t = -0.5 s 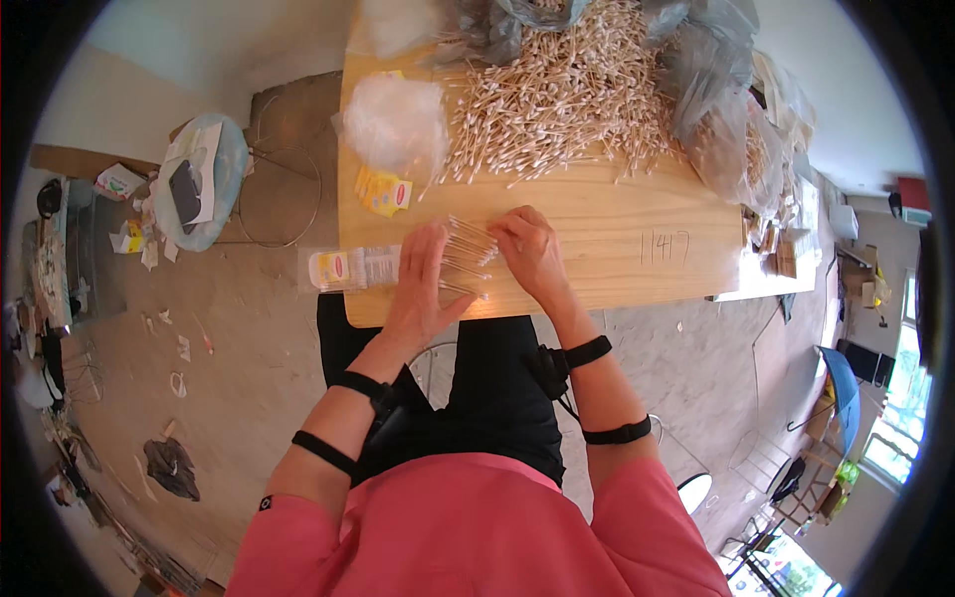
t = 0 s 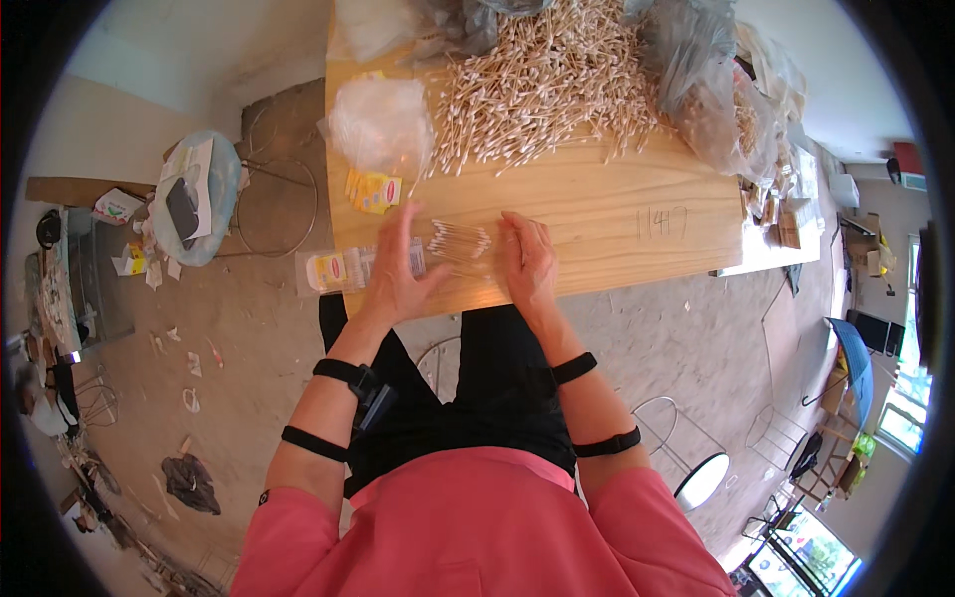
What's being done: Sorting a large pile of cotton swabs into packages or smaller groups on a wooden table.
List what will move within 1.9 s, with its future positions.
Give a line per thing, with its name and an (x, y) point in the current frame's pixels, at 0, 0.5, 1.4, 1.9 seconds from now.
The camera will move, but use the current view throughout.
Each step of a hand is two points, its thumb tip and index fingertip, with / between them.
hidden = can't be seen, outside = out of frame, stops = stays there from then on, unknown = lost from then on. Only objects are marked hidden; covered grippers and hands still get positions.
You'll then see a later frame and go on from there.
left hand: (441, 263)/(415, 199) (430, 266)/(427, 237) stops
right hand: (507, 231)/(503, 218) (471, 217)/(474, 216) (745, 134)/(750, 135) (511, 176)/(512, 173)

